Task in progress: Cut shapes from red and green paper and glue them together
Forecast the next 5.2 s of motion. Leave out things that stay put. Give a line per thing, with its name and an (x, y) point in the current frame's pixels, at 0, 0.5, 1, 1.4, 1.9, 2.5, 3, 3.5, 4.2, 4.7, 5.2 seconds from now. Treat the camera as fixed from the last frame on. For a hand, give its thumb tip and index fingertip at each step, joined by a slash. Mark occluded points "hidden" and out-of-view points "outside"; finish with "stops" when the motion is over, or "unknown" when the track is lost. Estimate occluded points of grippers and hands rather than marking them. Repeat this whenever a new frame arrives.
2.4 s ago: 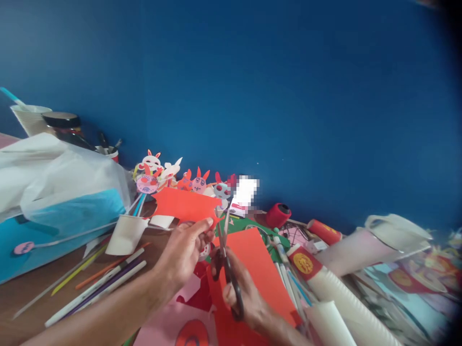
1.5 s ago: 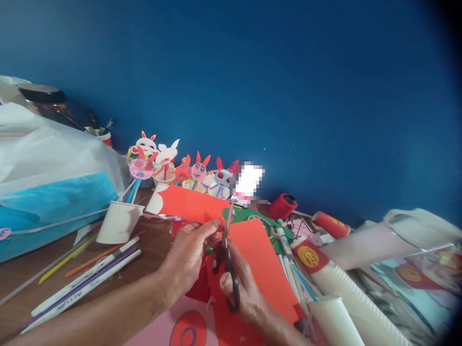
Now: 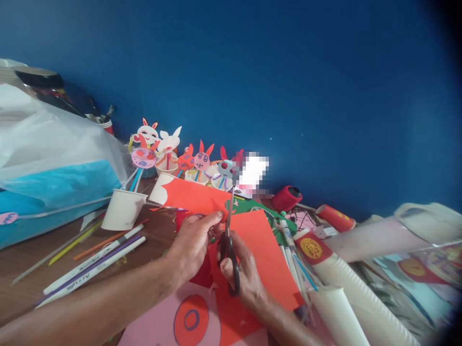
red paper strip: (196, 197) (195, 197) (197, 197) (197, 196) (200, 196) (205, 191) (211, 188) (209, 185) (209, 185) (209, 186) (212, 184)
right hand: (220, 259)/(216, 241) (221, 259)/(216, 240) (222, 259)/(218, 243) (224, 257)/(222, 253) (229, 257)/(221, 244) (232, 258)/(230, 255) (240, 263)/(228, 252) (241, 266)/(227, 244) (234, 264)/(226, 248) stops

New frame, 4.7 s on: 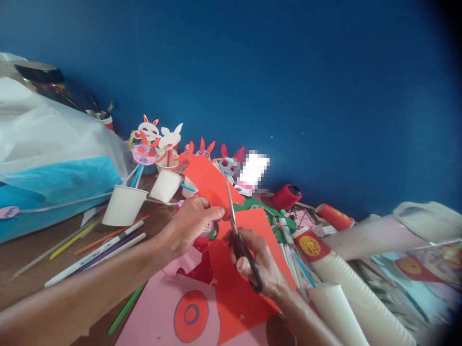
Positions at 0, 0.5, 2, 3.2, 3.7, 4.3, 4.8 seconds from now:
red paper strip: (209, 183) (213, 180) (215, 179) (213, 182) (222, 195) stops
black-handled scissors: (236, 235) (235, 234) (235, 233) (275, 210) (265, 214) stops
left hand: (226, 212)/(220, 218) (228, 213)/(227, 214) (227, 210)/(224, 212) (227, 204)/(218, 214) (238, 222)/(230, 233) (235, 224)/(232, 233) (240, 229)/(233, 237)
right hand: (233, 261)/(226, 245) (236, 261)/(225, 242) (236, 264)/(228, 241) (254, 220)/(257, 207) (244, 227)/(246, 223) (246, 227)/(252, 222) (243, 229)/(248, 224)

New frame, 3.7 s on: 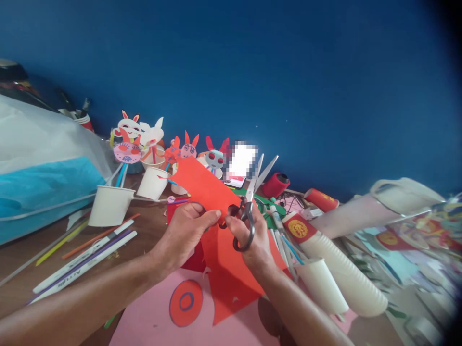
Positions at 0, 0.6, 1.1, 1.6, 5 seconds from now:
red paper strip: (206, 187) (207, 191) (205, 191) (174, 171) hidden
black-handled scissors: (248, 202) (249, 200) (246, 200) (219, 222) (218, 226)
left hand: (222, 212)/(216, 223) (220, 214)/(218, 223) (225, 218)/(219, 227) (202, 189)/(203, 197) unknown
right hand: (229, 216)/(231, 213) (231, 216)/(237, 211) (228, 218)/(234, 213) (211, 238)/(209, 226) (211, 243)/(207, 232)

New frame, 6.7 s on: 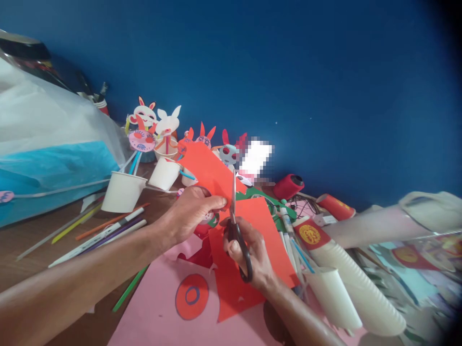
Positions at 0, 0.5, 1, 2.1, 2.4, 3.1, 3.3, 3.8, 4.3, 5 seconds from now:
red paper strip: (210, 172) (213, 169) (215, 171) (218, 176) (219, 176) (222, 178) (208, 160) (177, 123) (185, 130) (213, 158)
black-handled scissors: (234, 223) (233, 224) (232, 225) (234, 227) (235, 228) (244, 230) (244, 229) (259, 236) (257, 223) (266, 221)
left hand: (226, 201)/(216, 210) (228, 202)/(227, 205) (225, 203)/(225, 206) (221, 208)/(223, 211) (221, 207)/(225, 210) (223, 209)/(229, 208) (219, 192)/(223, 190) (195, 161)/(196, 165) (203, 164)/(204, 170) (229, 195)/(242, 187)
right hand: (227, 242)/(222, 229) (228, 244)/(223, 230) (227, 247)/(221, 233) (229, 244)/(228, 239) (230, 244)/(230, 240) (239, 250)/(238, 229) (246, 254)/(242, 227) (275, 258)/(266, 241) (273, 241)/(268, 228) (279, 225)/(276, 218)

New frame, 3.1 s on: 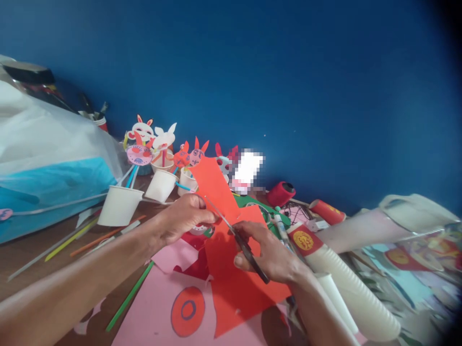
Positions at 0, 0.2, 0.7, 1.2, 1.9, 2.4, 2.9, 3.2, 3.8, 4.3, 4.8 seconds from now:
red paper strip: (215, 188) (202, 172) (172, 142) (180, 148) (205, 171) (231, 205) (236, 216) (253, 206) (250, 206) (219, 163) (210, 157)
black-handled scissors: (238, 238) (238, 237) (253, 244) (251, 231) (261, 229) (260, 233) (260, 233) (258, 231) (257, 229) (256, 228) (276, 215)
left hand: (216, 218)/(222, 217) (212, 202)/(216, 200) (189, 175)/(190, 179) (196, 177)/(198, 182) (220, 204)/(232, 197) (236, 240)/(244, 243) unknown
right hand: (233, 257)/(232, 237) (240, 262)/(236, 235) (269, 265)/(260, 249) (267, 248)/(263, 235) (272, 231)/(270, 225) (259, 236)/(240, 226) (236, 244)/(232, 243) (243, 227)/(240, 232) (241, 225)/(234, 224) (254, 239)/(261, 228) (285, 227)/(273, 213)

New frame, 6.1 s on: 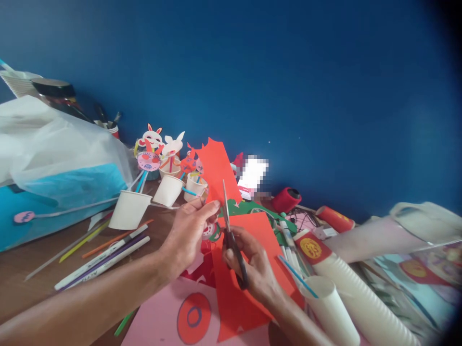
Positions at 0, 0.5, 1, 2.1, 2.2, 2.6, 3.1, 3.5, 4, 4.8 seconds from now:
red paper strip: (219, 174) (224, 185) (229, 186) (233, 189) (233, 189) (233, 189) (235, 189) (237, 190) (241, 192) (243, 194)
black-handled scissors: (230, 234) (230, 233) (232, 234) (234, 235) (234, 235) (235, 236) (237, 236) stops
left hand: (220, 202)/(220, 206) (225, 210)/(225, 216) (227, 213)/(227, 218) (228, 214)/(228, 223) (228, 215)/(228, 222) (228, 215)/(230, 220) (228, 216)/(231, 221) stops
right hand: (225, 253)/(224, 233) (226, 250)/(225, 230) (229, 252)/(225, 232) (232, 253)/(228, 234) (231, 254)/(228, 235) (232, 254)/(231, 235) (233, 252)/(232, 234) (235, 253)/(234, 233) (238, 254)/(235, 234) (239, 256)/(235, 241)

